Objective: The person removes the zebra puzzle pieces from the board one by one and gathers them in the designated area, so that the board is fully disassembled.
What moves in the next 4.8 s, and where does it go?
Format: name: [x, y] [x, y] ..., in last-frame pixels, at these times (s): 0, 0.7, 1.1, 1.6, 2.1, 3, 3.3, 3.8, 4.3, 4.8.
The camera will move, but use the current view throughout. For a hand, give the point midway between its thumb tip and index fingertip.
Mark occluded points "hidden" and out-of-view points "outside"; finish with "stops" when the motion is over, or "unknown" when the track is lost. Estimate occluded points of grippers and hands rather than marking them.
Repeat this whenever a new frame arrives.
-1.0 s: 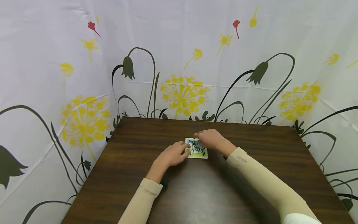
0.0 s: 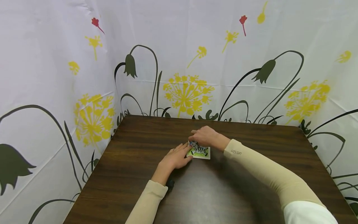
blue sky corner puzzle piece: [192, 143] [192, 143] [192, 143] [192, 143] [192, 143] [194, 141] [194, 140] [197, 138] [212, 135] [219, 138]
right hand: [186, 140] [186, 141] [186, 141] [187, 140] [188, 139] [186, 141] [186, 141] [190, 139] [205, 136] [212, 139]

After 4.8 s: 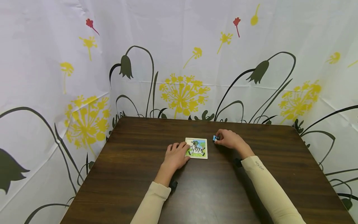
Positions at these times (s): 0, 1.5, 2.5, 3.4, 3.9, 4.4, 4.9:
right hand: [209, 139] [201, 135] [184, 143] stops

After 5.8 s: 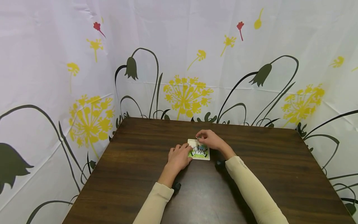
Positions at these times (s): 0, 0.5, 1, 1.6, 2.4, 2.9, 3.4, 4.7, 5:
puzzle piece with zebra mane and tree: [200, 139] [211, 133] [223, 138] [225, 140] stops
blue and green corner puzzle piece: hidden [205, 145] [205, 145] [205, 145] [205, 145] [205, 144] [205, 143] [217, 139] [226, 138]
right hand: [190, 137] [202, 131] [214, 136] [216, 140] [212, 135] [196, 145] [195, 145] [210, 138] [217, 138]

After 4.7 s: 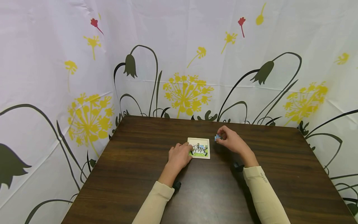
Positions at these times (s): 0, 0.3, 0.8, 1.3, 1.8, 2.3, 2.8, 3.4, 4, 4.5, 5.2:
blue and green corner puzzle piece: [218, 138] [226, 137] [239, 138] [236, 140] stops
pink puzzle piece with zebra muzzle: [194, 147] [194, 147] [194, 147] [194, 147] [194, 147] [194, 147] [194, 147] [194, 146] [195, 146] [201, 142] [218, 147]
right hand: [210, 137] [218, 136] [229, 138] [226, 140] [226, 133] [203, 137] [187, 145] [186, 146] [188, 144] [197, 140] [212, 145]

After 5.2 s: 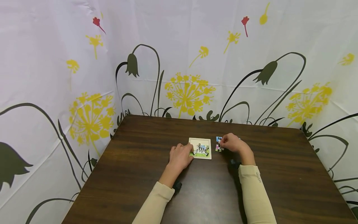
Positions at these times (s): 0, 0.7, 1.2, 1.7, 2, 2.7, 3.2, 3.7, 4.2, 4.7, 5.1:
puzzle piece with striped zebra body: [200, 149] [200, 149] [200, 149] [200, 149] [200, 149] [200, 148] [200, 147] [202, 147] [211, 144] [227, 146] [229, 148]
right hand: [214, 145] [215, 149] [215, 149] [213, 146] [198, 145] [192, 146] [193, 144] [196, 143] [207, 140] [221, 141] [223, 143]

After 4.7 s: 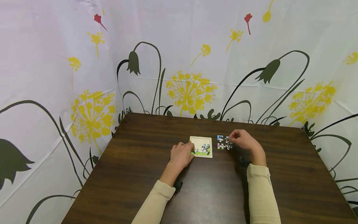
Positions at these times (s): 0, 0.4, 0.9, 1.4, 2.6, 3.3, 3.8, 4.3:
right hand: [222, 139] [224, 141] [224, 145] [224, 146] [197, 146] [197, 146] [197, 144] [203, 141]

